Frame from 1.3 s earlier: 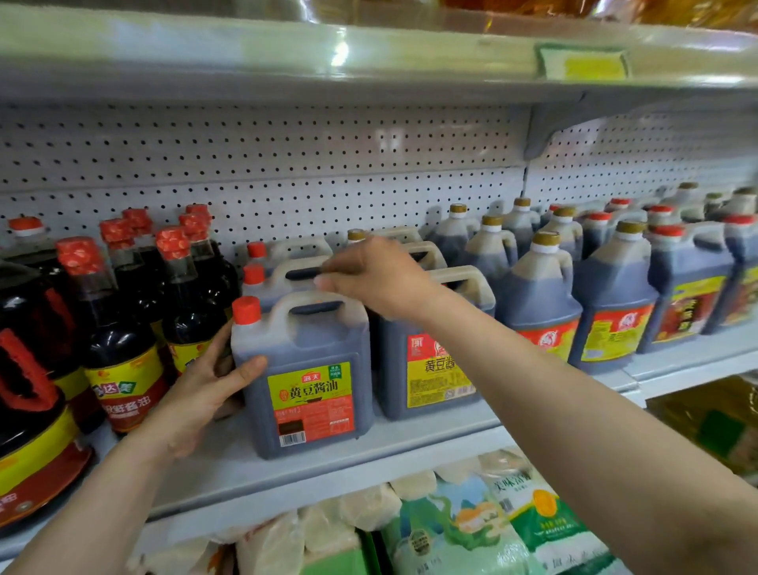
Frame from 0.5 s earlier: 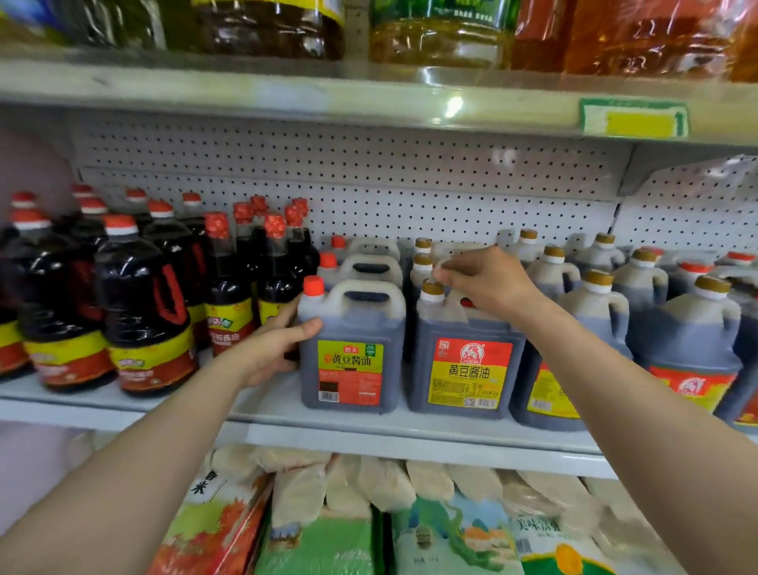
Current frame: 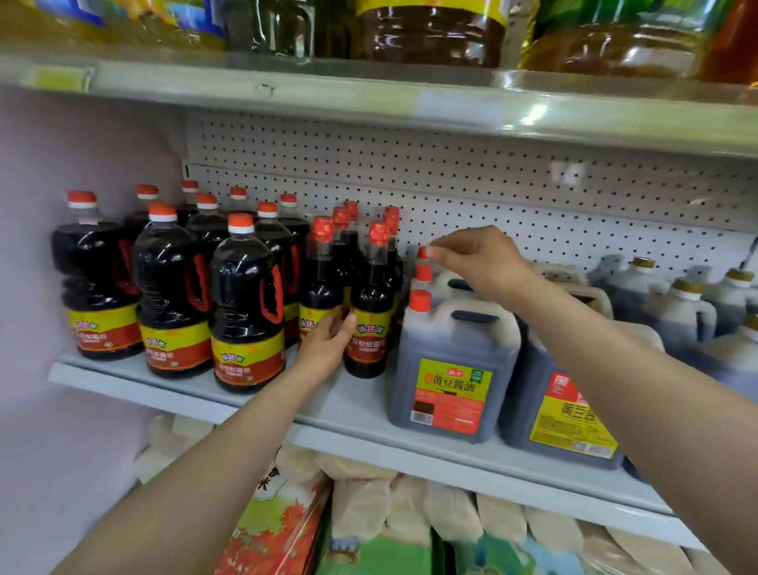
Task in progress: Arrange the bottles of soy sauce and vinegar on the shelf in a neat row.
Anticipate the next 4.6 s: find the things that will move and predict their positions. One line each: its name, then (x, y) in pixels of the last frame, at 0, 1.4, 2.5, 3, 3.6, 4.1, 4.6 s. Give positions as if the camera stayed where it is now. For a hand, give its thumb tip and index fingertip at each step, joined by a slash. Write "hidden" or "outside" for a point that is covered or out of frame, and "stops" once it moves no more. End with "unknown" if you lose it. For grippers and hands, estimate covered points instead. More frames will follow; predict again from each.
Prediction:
slim red-capped soy sauce bottle: (371, 308) (365, 328) stops
slim red-capped soy sauce bottle: (320, 296) (320, 296) (320, 296) (317, 310) (311, 313) stops
left hand: (356, 313)/(347, 301) (368, 335)/(355, 307) (325, 302)/(303, 286) (319, 317)/(297, 298) (311, 317)/(290, 297) (291, 194)/(291, 186) (356, 188)/(335, 198)
right hand: (427, 253)/(431, 250) (358, 252)/(383, 249) (309, 227)/(323, 215) (305, 235)/(319, 227) (302, 232)/(317, 224) (350, 194)/(366, 195) (379, 204)/(396, 201)

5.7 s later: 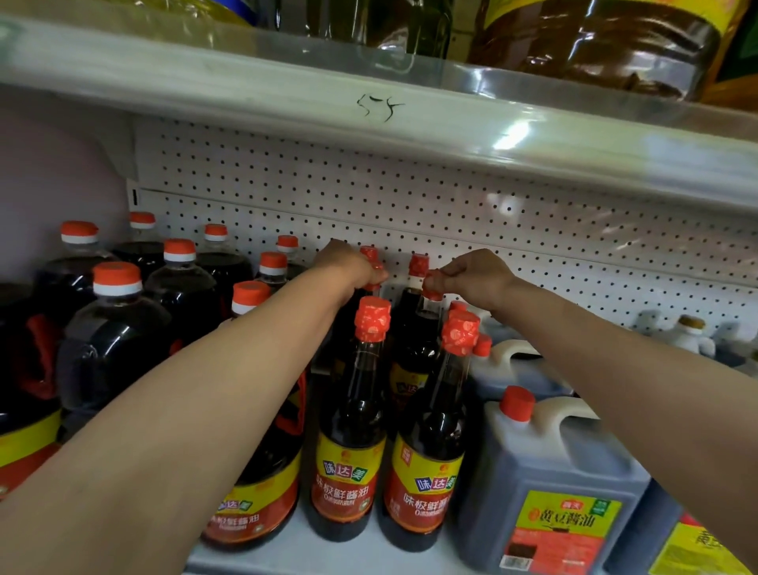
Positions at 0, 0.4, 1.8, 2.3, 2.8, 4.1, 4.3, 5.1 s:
large soy sauce bottle with red handle: (270, 445) (270, 445) (270, 445) (270, 445) (270, 445) (270, 445) (270, 445) (245, 407)
left hand: (390, 275)/(359, 261) (387, 279)/(358, 267) (385, 284)/(360, 270) (387, 277)/(357, 262) (408, 215)/(348, 204) (186, 521)/(169, 482) (199, 507)/(191, 453) (224, 494)/(209, 443)
right hand: (425, 284)/(433, 284) (424, 282)/(436, 286) (416, 287)/(437, 290) (420, 273)/(446, 277) (454, 227)/(471, 220) (290, 525)/(298, 525) (249, 514)/(296, 481) (247, 495)/(277, 454)

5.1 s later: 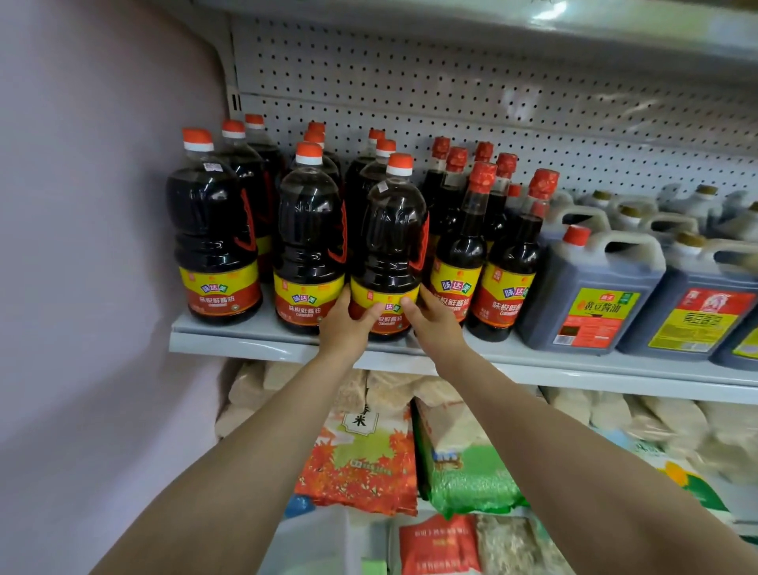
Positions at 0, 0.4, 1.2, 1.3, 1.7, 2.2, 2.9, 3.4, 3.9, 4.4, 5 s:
large soy sauce bottle with red handle: (310, 239) (310, 239) (292, 239) (293, 240) (301, 238) stops
left hand: (384, 300)/(358, 278) (337, 296)/(328, 307) (302, 307)/(261, 266) (301, 307)/(261, 265) (309, 306)/(265, 264) (311, 302)/(268, 263) (214, 288)/(168, 270) (222, 284)/(196, 242) (220, 286)/(204, 249) (215, 288)/(208, 262) (373, 316)/(347, 285)
right hand: (402, 297)/(408, 280) (405, 300)/(411, 306) (310, 291)/(318, 276) (308, 290)/(318, 275) (317, 286)/(323, 274) (313, 280)/(319, 271) (260, 300)/(269, 289) (226, 281)/(234, 275) (227, 277)/(242, 263) (218, 285)/(232, 273) (418, 306)/(426, 295)

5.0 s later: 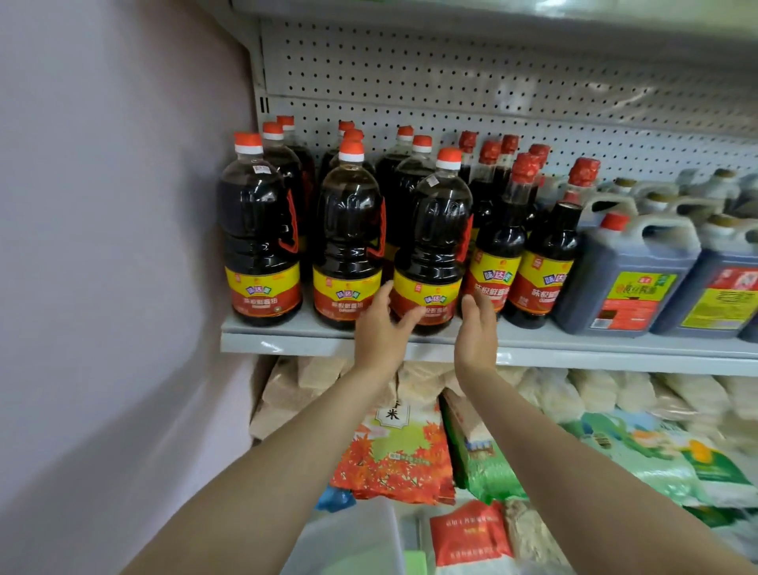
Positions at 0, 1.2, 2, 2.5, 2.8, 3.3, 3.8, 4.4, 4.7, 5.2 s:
left hand: (425, 308)/(394, 279) (427, 292)/(390, 268) (365, 308)/(316, 274) (358, 308)/(316, 274) (368, 315)/(352, 310) (423, 312)/(390, 289) (440, 308)/(436, 303) (499, 286)/(474, 273) (494, 289)/(470, 275) (507, 310)/(503, 302)
right hand: (469, 296)/(471, 286) (456, 285)/(440, 283) (379, 296)/(373, 285) (373, 295)/(366, 287) (446, 307)/(432, 315) (450, 291)/(437, 283) (525, 301)/(501, 305) (522, 294)/(503, 288) (517, 296)/(503, 289) (582, 302)/(560, 307)

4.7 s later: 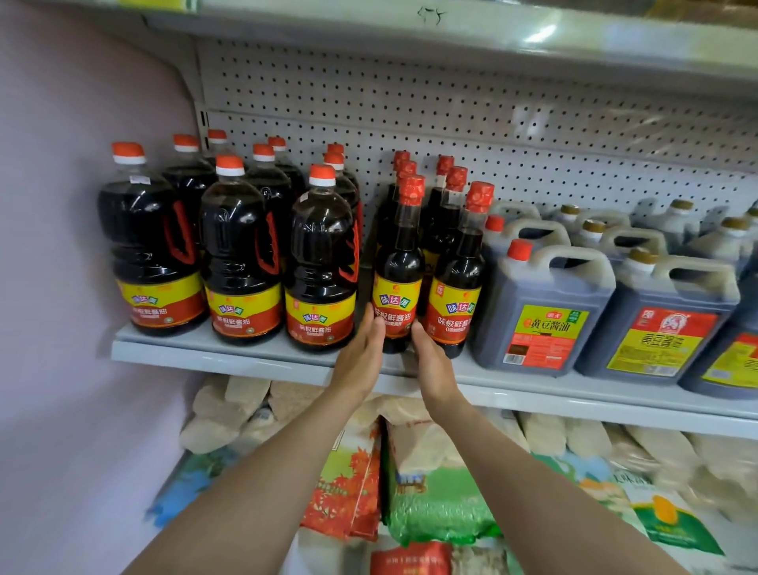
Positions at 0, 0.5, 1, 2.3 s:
left hand: (382, 314)/(372, 298) (393, 338)/(398, 329) (441, 328)/(431, 318) (442, 324)/(428, 314)
right hand: (409, 323)/(399, 315) (479, 335)/(461, 338) (468, 329)/(455, 322) (464, 329)/(458, 320)

